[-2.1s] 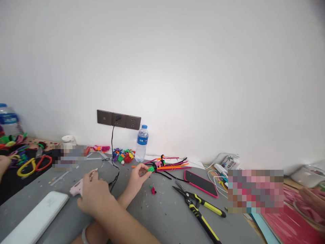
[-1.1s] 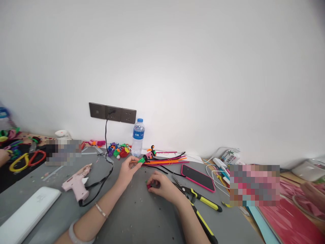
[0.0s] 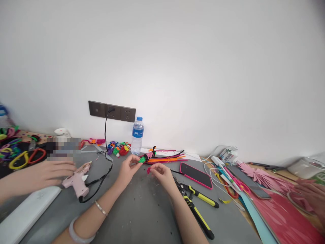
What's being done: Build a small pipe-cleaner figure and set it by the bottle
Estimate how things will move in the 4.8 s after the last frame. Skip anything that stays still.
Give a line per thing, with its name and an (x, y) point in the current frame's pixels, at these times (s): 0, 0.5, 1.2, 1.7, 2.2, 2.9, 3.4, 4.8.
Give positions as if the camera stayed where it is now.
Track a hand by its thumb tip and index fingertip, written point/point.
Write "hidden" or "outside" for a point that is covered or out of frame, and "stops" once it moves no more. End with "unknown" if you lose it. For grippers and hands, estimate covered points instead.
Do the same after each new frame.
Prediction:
multicolored pipe-cleaner figure: (148, 156) (151, 159) (152, 159) (152, 159) (151, 158) (152, 159) (152, 159) (136, 146)
left hand: (141, 163)/(139, 162) (144, 166)/(142, 166) (145, 167)/(143, 167) (145, 167)/(143, 168) (144, 166)/(141, 167) (144, 167)/(143, 169) (143, 168)/(142, 171) (137, 156)/(133, 152)
right hand: (150, 170)/(151, 170) (152, 164)/(153, 166) (152, 164)/(153, 166) (152, 164)/(154, 167) (149, 164)/(150, 170) (151, 164)/(151, 172) (151, 164)/(152, 171) (166, 159)/(163, 167)

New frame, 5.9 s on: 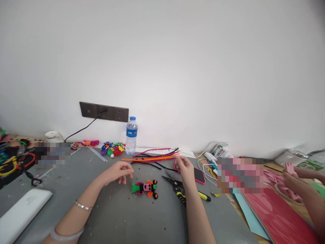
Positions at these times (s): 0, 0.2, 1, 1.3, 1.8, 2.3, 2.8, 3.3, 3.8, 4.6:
black pipe cleaner: (164, 167) (164, 167) (163, 149) (147, 164) (153, 167) (150, 167) (152, 166) (152, 171) (148, 166) (148, 156)
left hand: (135, 169)/(132, 174) (128, 155)/(129, 159) (124, 151)/(125, 149) (138, 161)/(139, 164) (145, 175)/(145, 177) (144, 174)/(144, 167) (140, 163)/(135, 162) (139, 162)/(132, 163) (142, 169)/(142, 167) (135, 158)/(135, 159)
right hand: (178, 157)/(177, 160) (164, 163)/(164, 162) (170, 157)/(169, 155) (160, 163)/(159, 160) (161, 159)/(159, 156) (153, 161)/(149, 165) (148, 166)/(148, 168) (144, 170)/(146, 173) (149, 164)/(149, 167) (162, 157)/(160, 156)

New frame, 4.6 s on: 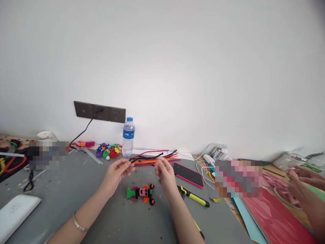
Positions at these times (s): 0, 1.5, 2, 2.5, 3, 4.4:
black pipe cleaner: (145, 160) (149, 167) (149, 167) (147, 168) stops
yellow and black cutting pliers: (183, 197) (183, 197) (182, 211) (167, 204) (169, 203) (165, 203)
left hand: (131, 162)/(131, 163) (134, 167)/(127, 172) (135, 169)/(135, 168) (135, 170)/(134, 170) stops
right hand: (159, 161)/(157, 159) (190, 222)/(187, 190) (182, 222)/(175, 214) (166, 209)/(163, 203) (168, 210)/(164, 203) (163, 211)/(162, 206)

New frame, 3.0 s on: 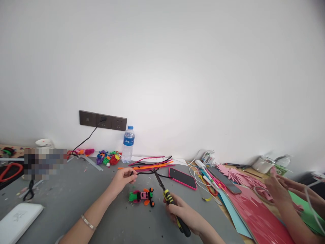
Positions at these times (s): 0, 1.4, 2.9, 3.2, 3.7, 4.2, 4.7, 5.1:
black pipe cleaner: (149, 173) (147, 173) (139, 175) (141, 172) (139, 166) (145, 170) (145, 171) (143, 173)
yellow and black cutting pliers: (170, 200) (166, 201) hidden (175, 197) stops

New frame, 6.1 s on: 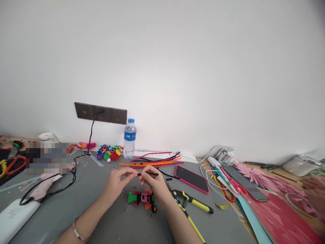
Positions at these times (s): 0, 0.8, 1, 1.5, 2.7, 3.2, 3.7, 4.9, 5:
right hand: (143, 172)/(143, 175) (140, 175)/(141, 178) (139, 177)/(138, 181) (141, 176)/(142, 177) (140, 179)/(144, 177) (142, 176)/(144, 176) (141, 176)/(144, 177) (143, 175)/(141, 177) (143, 174)/(141, 175)

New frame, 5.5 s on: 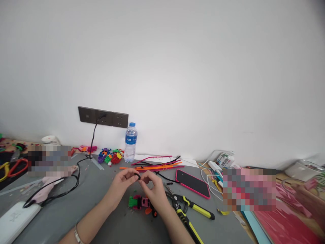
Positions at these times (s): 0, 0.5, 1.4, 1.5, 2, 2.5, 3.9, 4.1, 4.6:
phone in pink case: (193, 184) (193, 184) (193, 184) (193, 184) (193, 184) (193, 184) (193, 184) (193, 184) (187, 179)
left hand: (139, 175)/(138, 175) (138, 174)/(137, 175) (137, 174)/(134, 177) (137, 174)/(135, 176) (134, 169)/(131, 173) (135, 171)/(132, 175) (138, 172)/(134, 176) stops
right hand: (142, 181)/(141, 183) (142, 180)/(143, 177) (145, 176)/(144, 178) (144, 177)/(143, 179) (166, 164)/(168, 176) (168, 165)/(169, 177) (165, 165)/(164, 179) (174, 163)/(172, 174) (187, 187)/(187, 174)

